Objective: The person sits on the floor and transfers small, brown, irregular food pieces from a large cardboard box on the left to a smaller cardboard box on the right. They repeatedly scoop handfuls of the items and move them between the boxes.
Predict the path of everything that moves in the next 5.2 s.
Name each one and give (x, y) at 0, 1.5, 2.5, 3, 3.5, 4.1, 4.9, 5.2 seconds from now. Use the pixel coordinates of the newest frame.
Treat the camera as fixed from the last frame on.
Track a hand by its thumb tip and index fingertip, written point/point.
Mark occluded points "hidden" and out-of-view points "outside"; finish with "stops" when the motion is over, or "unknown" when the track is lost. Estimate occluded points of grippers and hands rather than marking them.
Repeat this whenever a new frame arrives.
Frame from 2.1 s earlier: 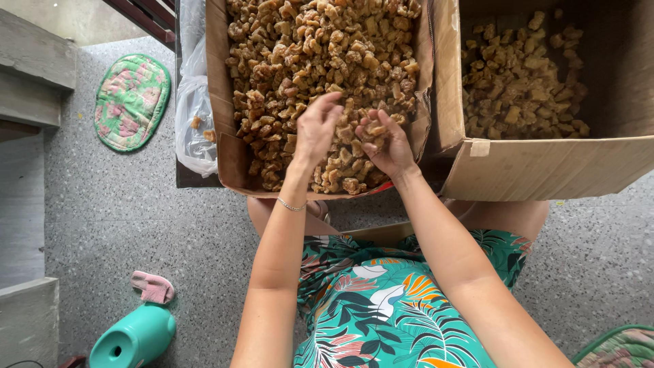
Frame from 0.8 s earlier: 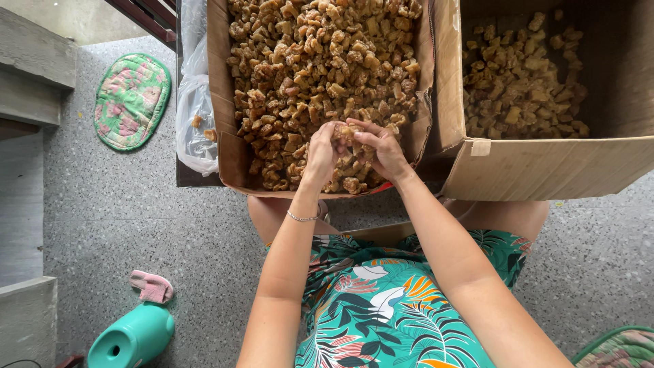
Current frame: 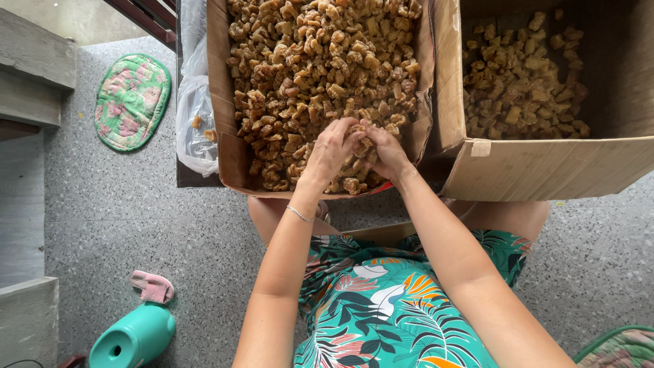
left hand: (361, 133)/(355, 123) (333, 117)/(333, 119) (340, 116)/(348, 125) (352, 121)/(353, 108) (352, 126)/(350, 128) (367, 139)/(371, 115) (361, 181)/(328, 134) (377, 160)/(363, 111)
right hand: (366, 119)/(357, 133) (396, 111)/(351, 119) (368, 119)/(351, 129) (396, 108)/(354, 118) (400, 110)/(349, 116) (394, 108)/(355, 118) (553, 41)/(586, 13) (420, 72)/(426, 56)

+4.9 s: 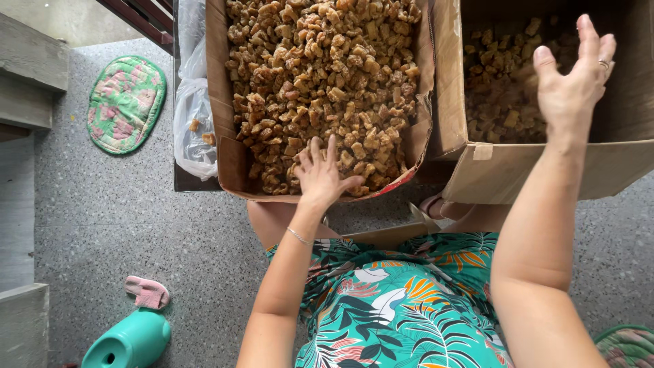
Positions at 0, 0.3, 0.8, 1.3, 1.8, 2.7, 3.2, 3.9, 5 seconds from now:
left hand: (363, 181)/(330, 135) (379, 161)/(365, 112) (346, 152)/(339, 130) (357, 103)/(359, 102) (342, 120)/(348, 102) (343, 163)/(345, 133) (357, 173)/(359, 148) (361, 121)/(367, 103) (340, 132)/(343, 121)
right hand: (556, 42)/(590, 15) (424, 73)/(429, 56) (387, 108)/(384, 103) (399, 105)/(365, 105) (403, 105)/(369, 100) (409, 104)/(380, 99) (402, 106)/(384, 101) (401, 105)/(371, 100) (406, 103)/(382, 95)

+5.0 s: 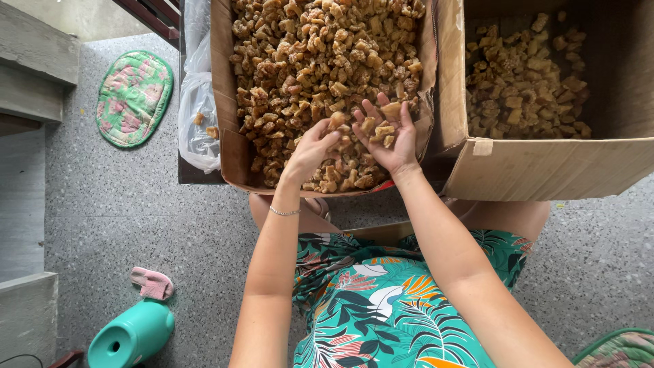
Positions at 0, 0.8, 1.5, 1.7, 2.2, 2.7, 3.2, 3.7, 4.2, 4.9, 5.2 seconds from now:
handful of brown food pieces: (382, 128) (377, 125) (377, 126) (378, 128) (383, 129) (402, 99) hidden hidden hidden hidden hidden
left hand: (339, 132)/(343, 120) (358, 98)/(364, 86) (340, 106)/(347, 91) (369, 107)/(374, 90) (367, 133)/(377, 107) (324, 151)/(320, 135) (372, 136)/(368, 109) (371, 149)/(359, 121) (360, 114)/(356, 106) (369, 101)/(364, 90) (379, 114)/(369, 87)
right hand: (406, 103)/(382, 95) (395, 107)/(371, 98) (396, 106)/(369, 101) (394, 107)/(367, 103) (399, 106)/(373, 103) (430, 74)/(401, 80) (588, 48)/(586, 31) (385, 88)/(382, 82) (392, 104)/(366, 104) (400, 101)/(360, 102) (399, 102)/(359, 101)

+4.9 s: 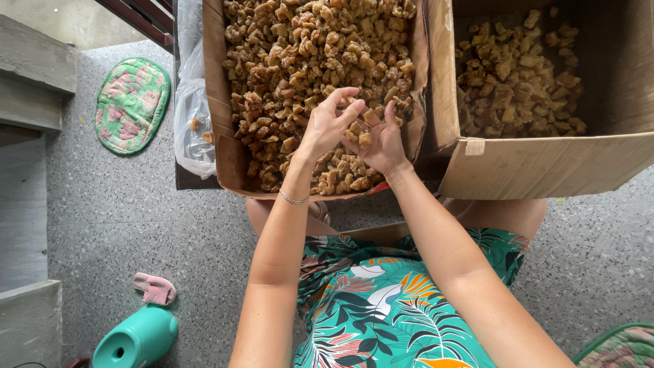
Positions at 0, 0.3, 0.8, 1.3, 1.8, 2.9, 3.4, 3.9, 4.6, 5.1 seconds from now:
handful of brown food pieces: (364, 128) (367, 133) (367, 133) (392, 126) (378, 128) (365, 127) (369, 128) (364, 135) (360, 133) (359, 139)
left hand: (362, 102)/(358, 91) (373, 115)/(363, 88) (355, 126)/(357, 112) (373, 179)/(379, 156) (333, 152)/(329, 136) (336, 125)/(336, 116) (323, 122)/(332, 118) (331, 118)/(340, 117) (343, 132)/(344, 119) (347, 131)/(344, 117)
right hand: (394, 101)/(355, 103) (393, 103)/(353, 102) (397, 103)/(357, 105) (406, 106)/(394, 106) (400, 103)/(379, 99) (392, 103)/(359, 100) (393, 104)/(362, 101) (370, 116)/(356, 111) (369, 116)/(359, 115) (360, 119)/(354, 115)

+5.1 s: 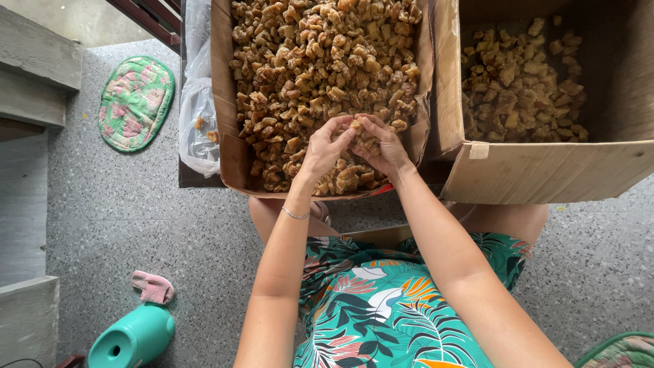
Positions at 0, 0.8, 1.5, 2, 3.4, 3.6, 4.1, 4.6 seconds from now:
handful of brown food pieces: (365, 140) (362, 141) (381, 137) (377, 132) (551, 86) hidden hidden hidden
left hand: (353, 131)/(350, 117) (345, 119)/(344, 116) (379, 109)/(384, 106) (340, 117)/(343, 100) (335, 126)/(314, 107) (348, 115)/(308, 79) (358, 157)/(351, 122) (357, 141)/(359, 102)
right hand: (366, 120)/(360, 116) (375, 118)/(358, 120) (393, 110)/(371, 113) (412, 109)/(376, 106) (608, 45)/(586, 35) (550, 51)/(570, 33) (374, 109)/(373, 103) (391, 108)/(371, 107)

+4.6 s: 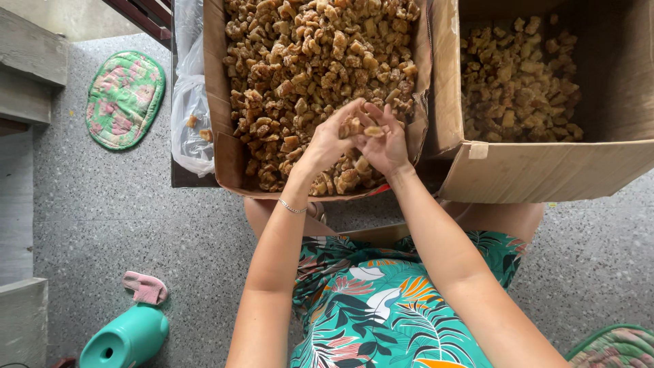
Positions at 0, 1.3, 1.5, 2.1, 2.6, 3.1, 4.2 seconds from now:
handful of brown food pieces: (364, 129) (366, 130) (367, 131) (363, 139) (358, 139) (358, 144) (364, 134)
left hand: (356, 141)/(357, 102) (326, 105)/(336, 106) (347, 114)/(347, 114) (354, 130)/(356, 122) (344, 117)/(344, 116) (349, 118)/(346, 121) (321, 122)/(331, 108)
right hand: (390, 107)/(370, 106) (389, 108)/(358, 107) (385, 110)/(357, 109) (376, 110)/(356, 124) (365, 116)/(358, 120) (359, 121)/(351, 127) (393, 104)/(361, 107)

